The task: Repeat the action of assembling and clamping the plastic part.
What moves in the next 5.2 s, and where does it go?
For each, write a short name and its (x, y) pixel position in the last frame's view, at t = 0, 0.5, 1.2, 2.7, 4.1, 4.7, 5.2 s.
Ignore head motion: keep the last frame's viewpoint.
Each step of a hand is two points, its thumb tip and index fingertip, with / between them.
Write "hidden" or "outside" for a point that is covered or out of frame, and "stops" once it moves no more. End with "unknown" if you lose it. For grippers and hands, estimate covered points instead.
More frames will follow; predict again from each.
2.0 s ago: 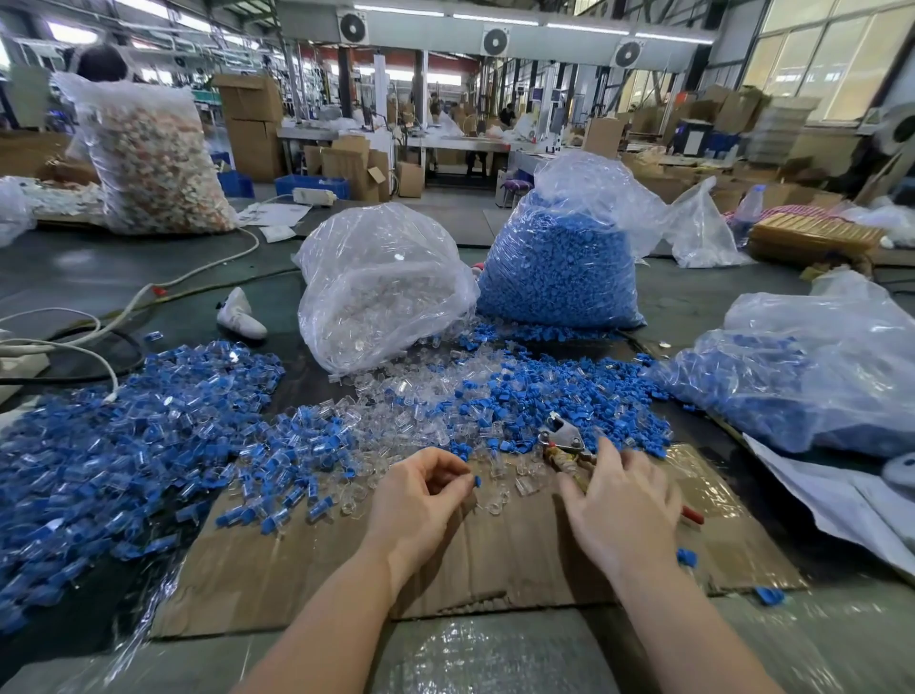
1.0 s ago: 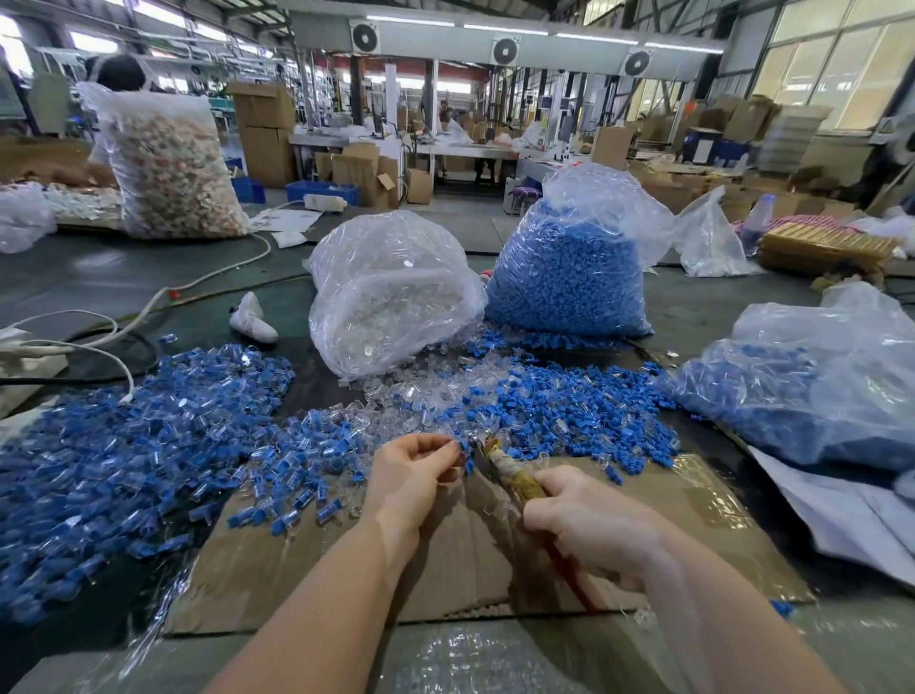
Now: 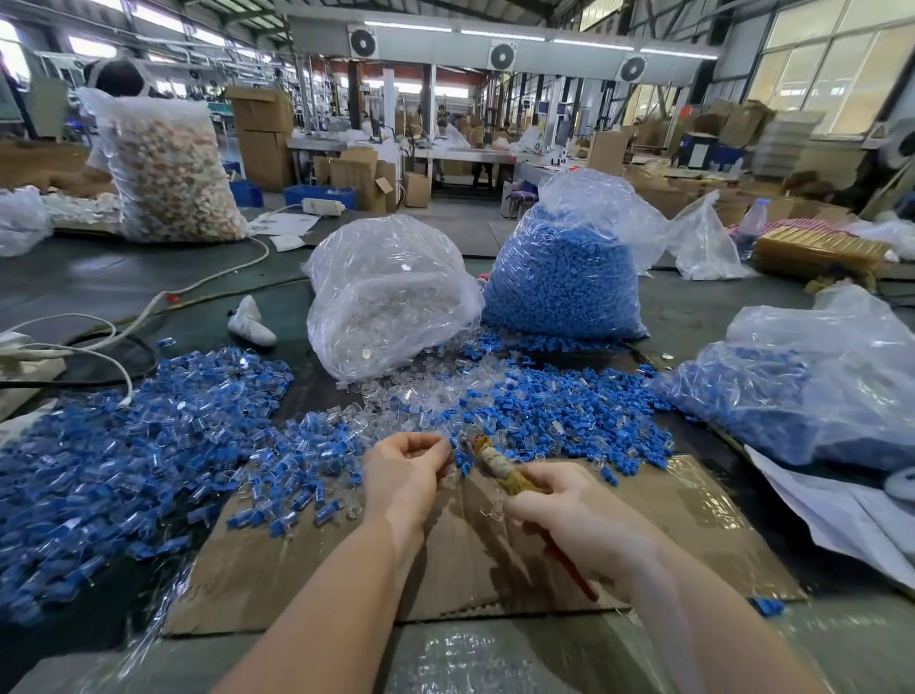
pliers with red and yellow handles: (520, 489) (596, 481) stops
left hand: (446, 441)/(448, 439) (373, 445)/(381, 417) (484, 484)/(487, 468) (474, 486)/(483, 470) (471, 487)/(477, 481) (475, 486)/(482, 480) (480, 490)/(483, 485)
right hand: (499, 503)/(498, 511) (581, 486)/(606, 441) (620, 451)/(616, 439) (618, 451)/(607, 442) (488, 489)/(492, 498) (481, 500)/(480, 478) (476, 504)/(473, 479)

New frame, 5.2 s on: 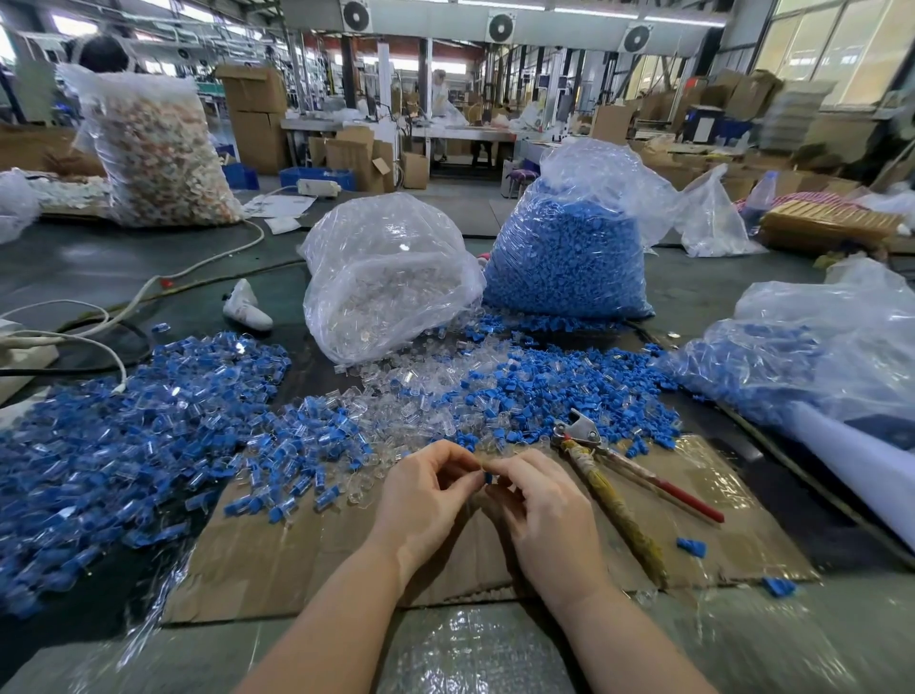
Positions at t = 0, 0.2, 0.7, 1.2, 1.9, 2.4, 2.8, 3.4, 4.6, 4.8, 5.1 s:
pliers with red and yellow handles: (613, 477) (613, 477) (602, 469) (551, 448) (523, 476) (526, 477) (528, 482) (561, 471) (569, 470) stops
small blue and clear plastic part: (488, 477) (488, 477) (483, 473) (469, 444) (462, 433) (464, 432) (467, 436) hidden hidden hidden hidden
left hand: (484, 474)/(486, 468) (484, 474)/(483, 467) (479, 470)/(479, 466) (464, 439)/(461, 435) (454, 425)/(452, 424) (457, 430)/(458, 426) (461, 432)/(461, 433) (354, 412)/(360, 397) (493, 471)/(498, 437) (488, 467)/(490, 446) (474, 466)/(476, 453)
right hand: (479, 488)/(476, 463) (483, 488)/(477, 464) (584, 475)/(637, 439) (539, 445)/(543, 484) (517, 517)/(498, 507) (523, 516)/(499, 507) (527, 511)/(517, 515) (552, 480)/(565, 425) (621, 439)/(613, 428) (633, 436)/(622, 427) (559, 425)/(552, 414)

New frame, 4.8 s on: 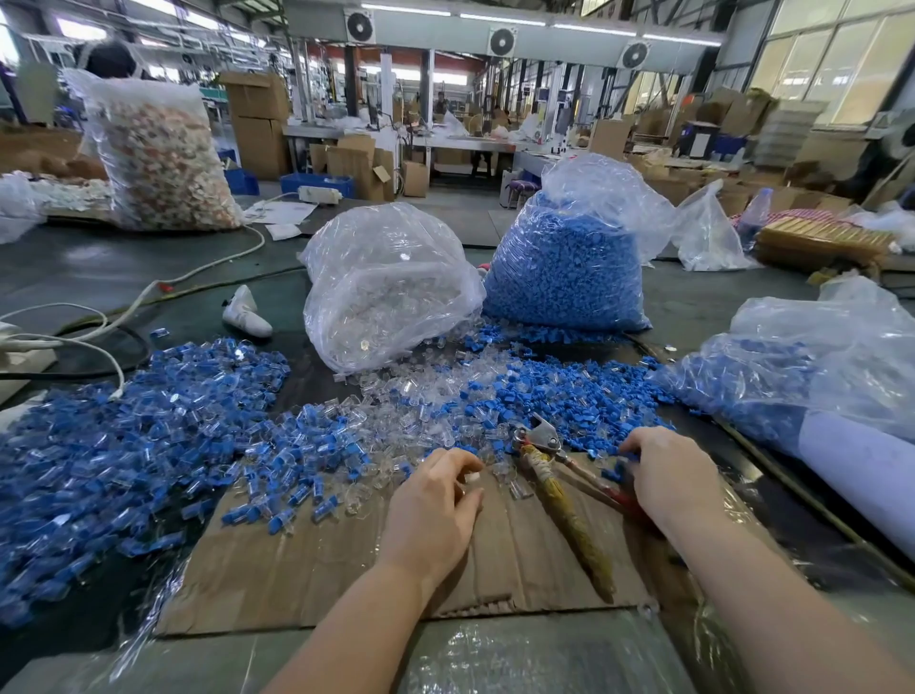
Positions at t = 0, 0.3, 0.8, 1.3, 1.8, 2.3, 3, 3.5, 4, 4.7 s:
pliers with red and yellow handles: (568, 488) (568, 488) (568, 488) (568, 488) (568, 488) (568, 488) (563, 473) (525, 495) stops
small blue and clear plastic part: hidden hidden (474, 478) (477, 485) (476, 489) (477, 491) (469, 473) (464, 452) (462, 448) (462, 457)
left hand: (486, 479)/(488, 458) (472, 478)/(474, 466) (462, 476)/(469, 465) (469, 480)/(478, 474) (470, 482)/(484, 474) (471, 484)/(481, 476) (462, 476)/(468, 463) (455, 452)/(453, 443) (453, 443)/(449, 438) (453, 453)/(451, 443)
right hand: (630, 449)/(619, 441) (557, 438)/(550, 427) (479, 482)/(483, 487) (470, 485)/(481, 493) (468, 500)/(469, 477) (469, 498)/(468, 480) (551, 473)/(576, 459) (508, 484)/(526, 522) (510, 466)/(501, 479) (496, 494)/(493, 499)

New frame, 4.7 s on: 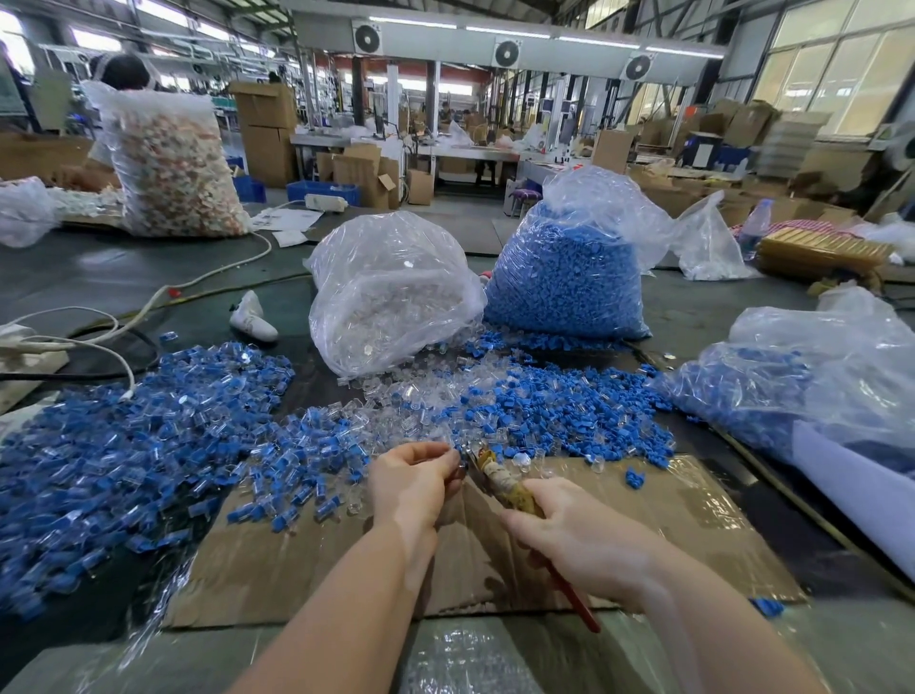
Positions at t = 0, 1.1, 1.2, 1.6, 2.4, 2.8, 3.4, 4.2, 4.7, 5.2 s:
pliers with red and yellow handles: (518, 497) (550, 485) (551, 479) (563, 486) (563, 486) (563, 486) (563, 486) (563, 486) (563, 486) (552, 482)
left hand: (452, 455)/(450, 446) (377, 444)/(387, 428) (424, 450)/(435, 434) (515, 483)/(529, 452) (478, 472)/(486, 467) (468, 473)/(473, 467) (475, 481)/(479, 477) (472, 479)/(482, 472) (478, 479)/(480, 474) (466, 471)/(469, 465)
right hand: (493, 494)/(491, 500) (528, 490)/(562, 440) (543, 468)/(567, 443) (640, 469)/(614, 444) (596, 444)/(589, 428) (482, 480)/(482, 481) (489, 480)/(491, 488) (484, 491)/(474, 471) (483, 489)/(481, 468) (542, 490)/(578, 447)

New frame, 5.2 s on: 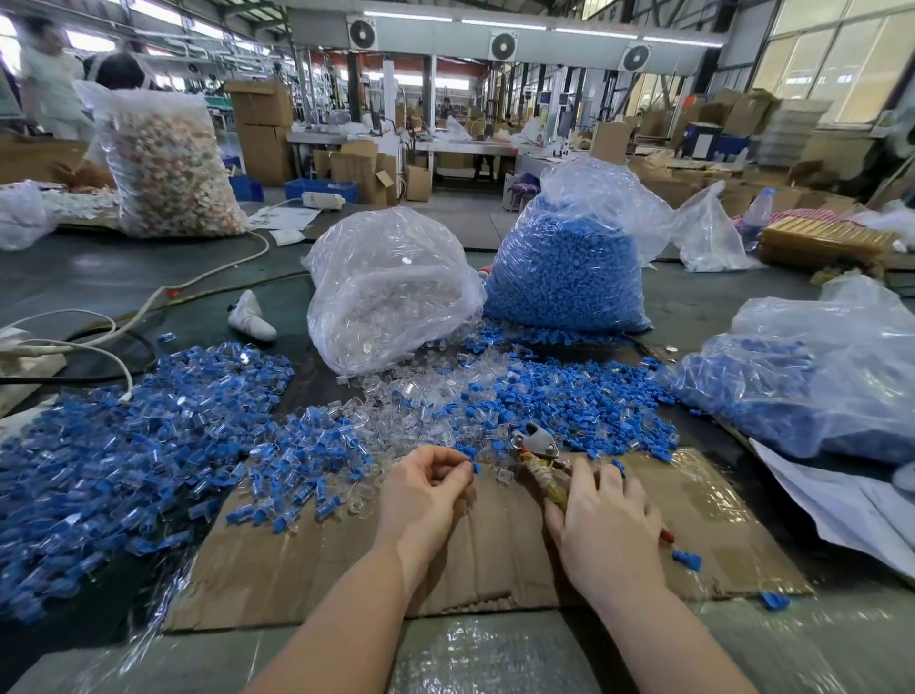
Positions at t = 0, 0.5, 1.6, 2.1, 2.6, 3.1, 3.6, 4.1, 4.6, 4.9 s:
pliers with red and yellow handles: (555, 479) (520, 486) (526, 491) (541, 479) (543, 479) (560, 478) stops
small blue and clear plastic part: (475, 467) (467, 446) (464, 448) hidden hidden hidden hidden hidden hidden hidden
left hand: (467, 470)/(470, 464) (461, 442)/(461, 444) (453, 443)/(457, 444) (356, 418)/(360, 409) (395, 442)/(400, 415) (472, 465)/(476, 432) (474, 466)/(474, 441) (473, 468)/(482, 448) (467, 467)/(472, 442) (474, 464)/(477, 442)
right hand: (544, 487)/(580, 443) (502, 473)/(522, 509) (517, 518)/(511, 519) (523, 490)/(537, 455) (519, 485)/(559, 435) (615, 459)/(591, 427) (612, 455)/(599, 447) (597, 455)/(591, 447) (656, 465)/(651, 419) (643, 457)/(622, 434)

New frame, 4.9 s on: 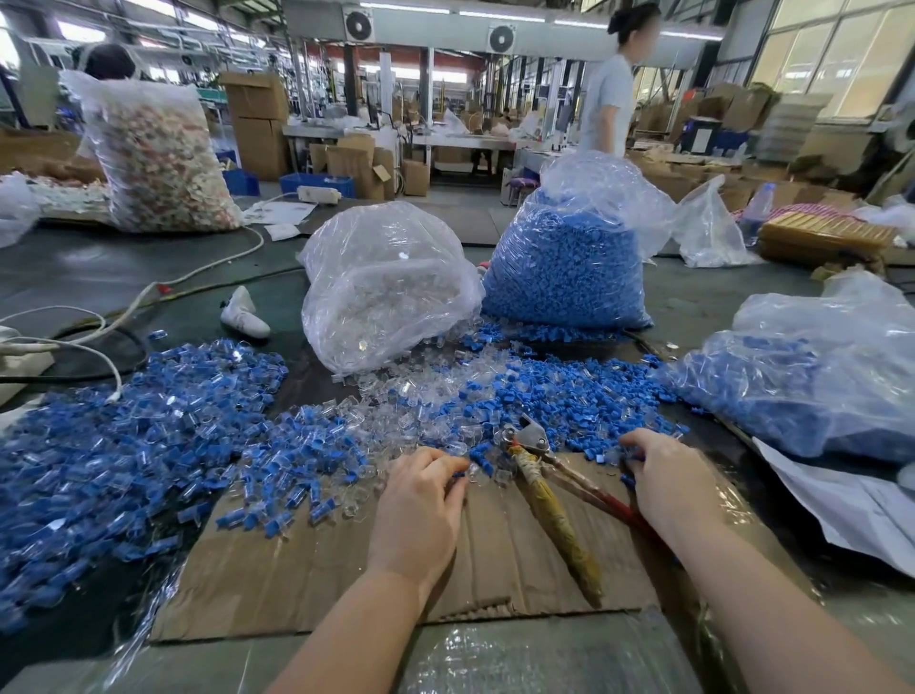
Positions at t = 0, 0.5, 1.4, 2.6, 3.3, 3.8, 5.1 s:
pliers with red and yellow handles: (558, 488) (558, 488) (558, 488) (558, 488) (558, 488) (558, 488) (541, 475)
small blue and clear plastic part: hidden hidden hidden hidden (481, 486) (484, 491) (470, 456)
left hand: (469, 465)/(472, 442) (469, 473)/(469, 458) (486, 489)/(491, 476) (478, 482)/(482, 479) (472, 485)/(478, 474) (474, 486)/(483, 480) (463, 461)/(464, 453)
right hand: (641, 458)/(621, 433) (616, 452)/(604, 440) (496, 455)/(495, 452) (564, 438)/(555, 439) (489, 500)/(486, 491) (481, 505)/(483, 483) (527, 466)/(546, 450)

